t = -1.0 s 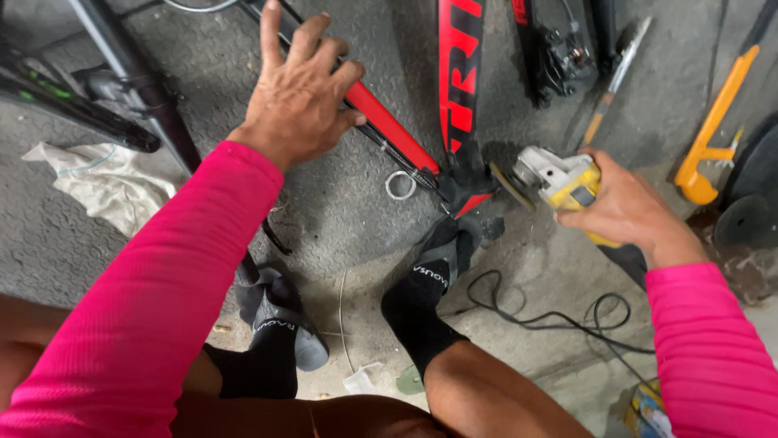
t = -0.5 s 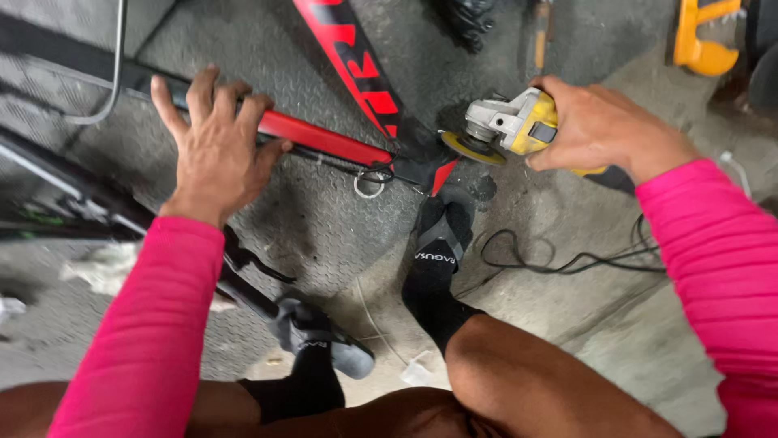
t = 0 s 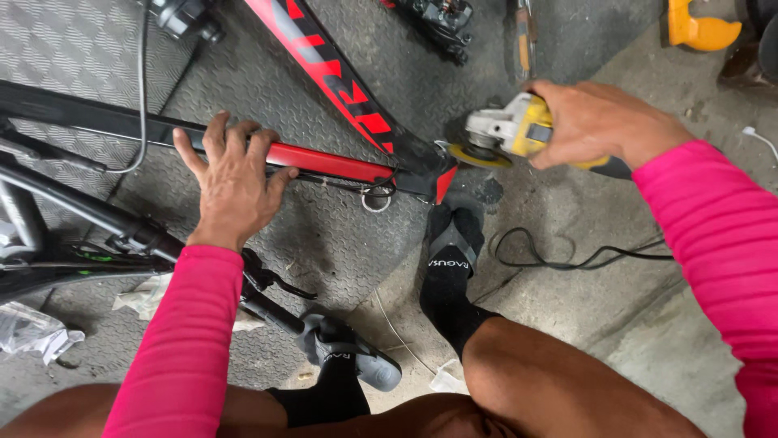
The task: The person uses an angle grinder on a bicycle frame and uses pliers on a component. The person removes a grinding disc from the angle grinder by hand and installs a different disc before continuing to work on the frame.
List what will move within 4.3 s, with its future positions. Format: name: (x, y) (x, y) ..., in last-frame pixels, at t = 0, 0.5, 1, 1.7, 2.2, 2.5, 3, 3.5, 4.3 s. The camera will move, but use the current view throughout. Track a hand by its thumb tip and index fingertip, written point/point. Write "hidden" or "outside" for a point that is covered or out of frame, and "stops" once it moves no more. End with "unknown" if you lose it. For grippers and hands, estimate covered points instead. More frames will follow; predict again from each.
yellow and silver angle grinder: (525, 128) (519, 123) (511, 130) (522, 126) (517, 127) (513, 125) (511, 127) (517, 121) (500, 124)
left hand: (296, 174)/(272, 134) (294, 170)/(272, 129) (286, 175)/(261, 140) (291, 171)/(262, 135) (291, 166)/(265, 132) (287, 171)/(256, 137) stops
right hand: (537, 165)/(528, 92) (527, 162)/(523, 89) (518, 164)/(510, 99) (525, 164)/(537, 76) (522, 169)/(532, 95) (513, 167)/(525, 73) (514, 167)/(515, 95) (521, 161)/(525, 67) (506, 166)/(511, 81)

